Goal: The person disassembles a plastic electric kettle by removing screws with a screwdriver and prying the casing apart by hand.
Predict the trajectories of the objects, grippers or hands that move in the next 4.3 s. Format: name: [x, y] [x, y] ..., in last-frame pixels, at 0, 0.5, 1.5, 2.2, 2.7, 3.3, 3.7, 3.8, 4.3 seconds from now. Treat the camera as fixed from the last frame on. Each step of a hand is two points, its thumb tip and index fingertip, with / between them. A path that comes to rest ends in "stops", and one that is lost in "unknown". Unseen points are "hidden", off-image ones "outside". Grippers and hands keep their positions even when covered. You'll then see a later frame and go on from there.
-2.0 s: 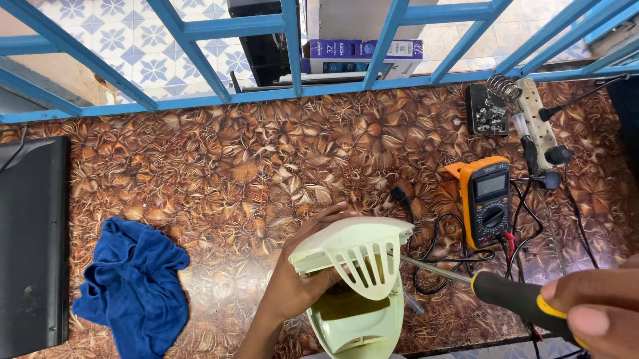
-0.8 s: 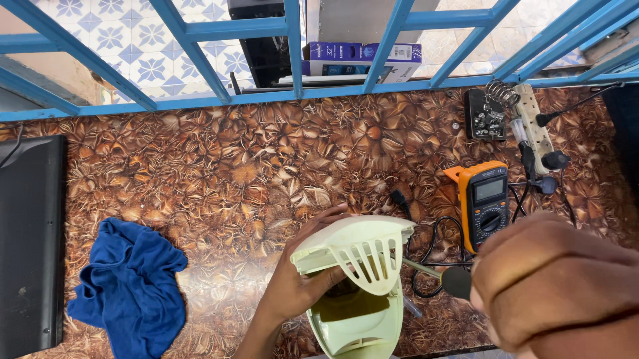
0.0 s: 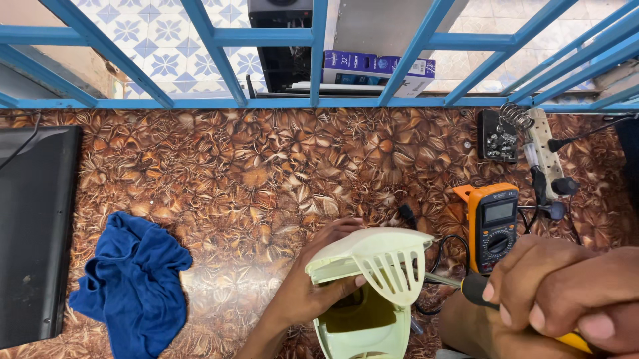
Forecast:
black and yellow screwdriver: [479, 289] [492, 288] [482, 264] [515, 278] [519, 292] [505, 285] [506, 293] [497, 292] [501, 284]
left hand: [368, 277]/[368, 238] [369, 274]/[370, 233] [369, 273]/[366, 221] [365, 279]/[362, 225] [366, 279]/[363, 225] [367, 279]/[369, 241] [366, 280]/[362, 229] [366, 280]/[364, 231] [366, 279]/[366, 235]
right hand: [583, 312]/[549, 323] [610, 347]/[614, 346] outside/[602, 307] [557, 322]/[513, 258] [534, 314]/[553, 276] [515, 312]/[545, 261] [518, 320]/[517, 268] [527, 309]/[527, 266] [520, 334]/[504, 277]

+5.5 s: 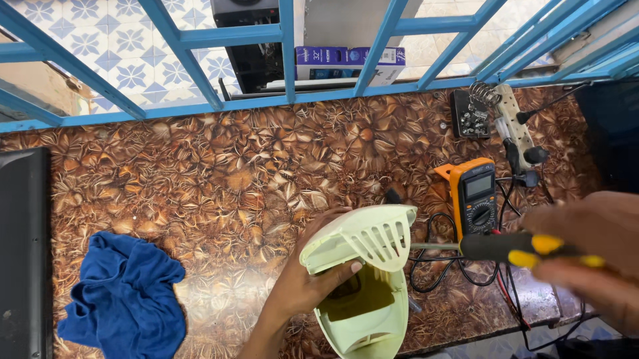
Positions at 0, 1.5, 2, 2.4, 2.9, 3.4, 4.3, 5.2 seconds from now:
black and yellow screwdriver: [494, 247] hidden [482, 248] [463, 249] [478, 246] [481, 254] [493, 248] [478, 249]
left hand: [358, 263]/[352, 216] [358, 266]/[348, 216] [357, 261]/[344, 212] [357, 262]/[356, 230] [359, 262]/[360, 236] [359, 261]/[363, 238] [359, 262]/[360, 233] [361, 266]/[358, 228]

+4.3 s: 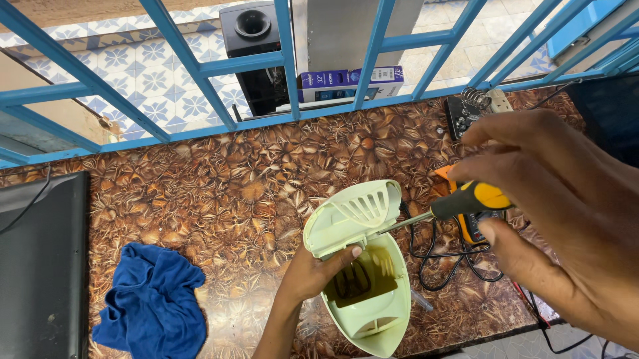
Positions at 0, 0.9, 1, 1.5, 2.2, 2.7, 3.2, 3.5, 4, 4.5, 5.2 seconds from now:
black and yellow screwdriver: [451, 204] [442, 209] [445, 203] [473, 237] [452, 238] [440, 230] [465, 234] [463, 229] [486, 251] [545, 286] [435, 325]
left hand: [358, 250]/[358, 225] [359, 252]/[355, 220] [360, 253]/[355, 219] [358, 250]/[354, 218] [359, 252]/[356, 220] [359, 252]/[359, 223] [359, 252]/[356, 221] [360, 254]/[356, 220] [360, 252]/[354, 217] [354, 252]/[351, 220] [338, 257]/[326, 222]
right hand: [488, 225]/[458, 172] [501, 205]/[430, 200] [454, 226]/[444, 172] [520, 244]/[502, 224] [480, 269]/[455, 209] [462, 261]/[440, 198] [480, 253]/[471, 193] [502, 254]/[470, 208] [550, 284]/[517, 257] [559, 237]/[545, 243] outside/[558, 339]

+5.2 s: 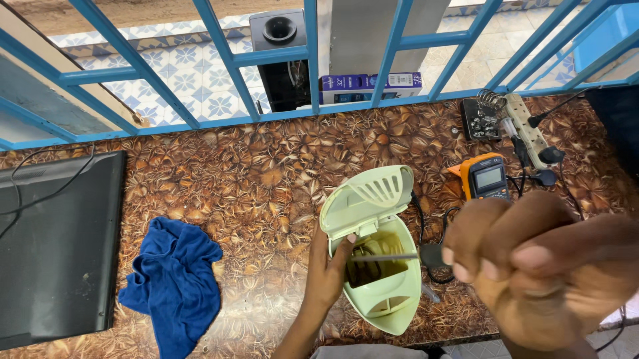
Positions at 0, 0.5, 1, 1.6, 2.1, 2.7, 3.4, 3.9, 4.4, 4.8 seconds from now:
pale green plastic electric kettle: [373, 247] [375, 258] [376, 255] [376, 255] [377, 256] [374, 257] [369, 256] [381, 259] [379, 253] [374, 265]
black and yellow screwdriver: [431, 255] [359, 264] [354, 247] [347, 246] [377, 243] [349, 247] [334, 256] [318, 265] [339, 287] [318, 265]
left hand: [350, 234]/[340, 203] [341, 253]/[331, 221] [342, 256]/[339, 242] [341, 256]/[338, 245] [341, 259]/[338, 249] [344, 258]/[342, 255] [344, 255]/[340, 247] [343, 255]/[341, 245] [347, 257]/[345, 252] [345, 255]/[341, 250]
right hand: [524, 285]/[533, 257] [409, 280]/[409, 274] [359, 263]/[372, 223] [391, 264]/[345, 224] [406, 288]/[376, 228] [348, 279]/[323, 249] [352, 250]/[348, 269] [352, 261]/[351, 234] [367, 263]/[325, 288] [335, 268]/[334, 239]

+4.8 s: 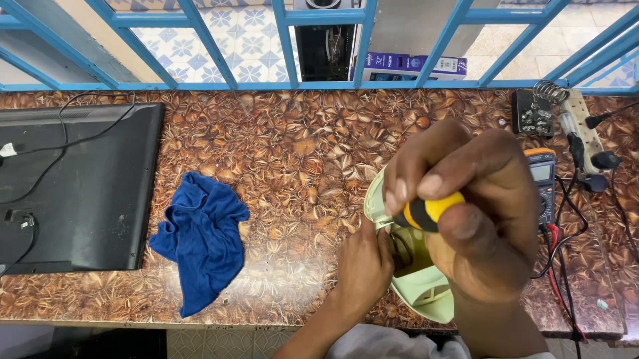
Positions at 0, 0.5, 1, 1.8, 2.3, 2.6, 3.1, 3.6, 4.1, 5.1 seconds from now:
pale green plastic electric kettle: [411, 244] [409, 247] [410, 240] [419, 231] stops
black and yellow screwdriver: [424, 212] [437, 206] [461, 205] [417, 208] [436, 210] [424, 209] [421, 215] [444, 212] [436, 221] [424, 239]
right hand: [455, 214]/[442, 188] [477, 217]/[434, 177] [548, 199]/[459, 178] [438, 192]/[429, 183] [451, 212]/[474, 191] [447, 243]/[427, 206] [414, 239]/[394, 212] [429, 215]/[400, 185] [437, 203]/[449, 176] [431, 265]/[379, 249]

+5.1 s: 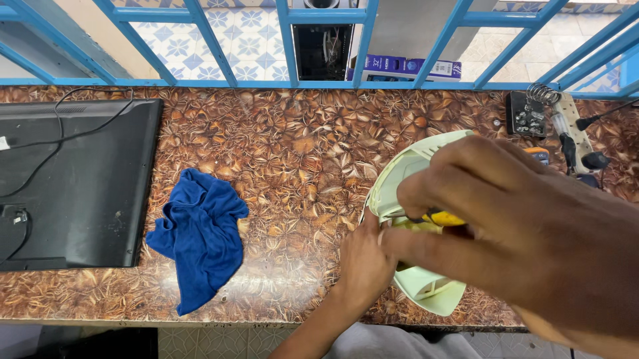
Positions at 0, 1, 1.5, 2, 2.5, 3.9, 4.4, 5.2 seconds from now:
black and yellow screwdriver: [437, 216] [446, 207] [456, 197] [437, 207] [443, 206] [458, 202] [449, 206] [452, 205]
left hand: [386, 225]/[376, 218] [397, 232]/[375, 220] [391, 223]/[376, 219] [377, 226]/[382, 225] stops
right hand: [444, 242]/[393, 227] [445, 244]/[445, 186] [469, 210]/[458, 146] [473, 238]/[448, 192] [446, 210]/[471, 189] [473, 231]/[438, 206] [453, 228]/[432, 203] [457, 240]/[457, 182]

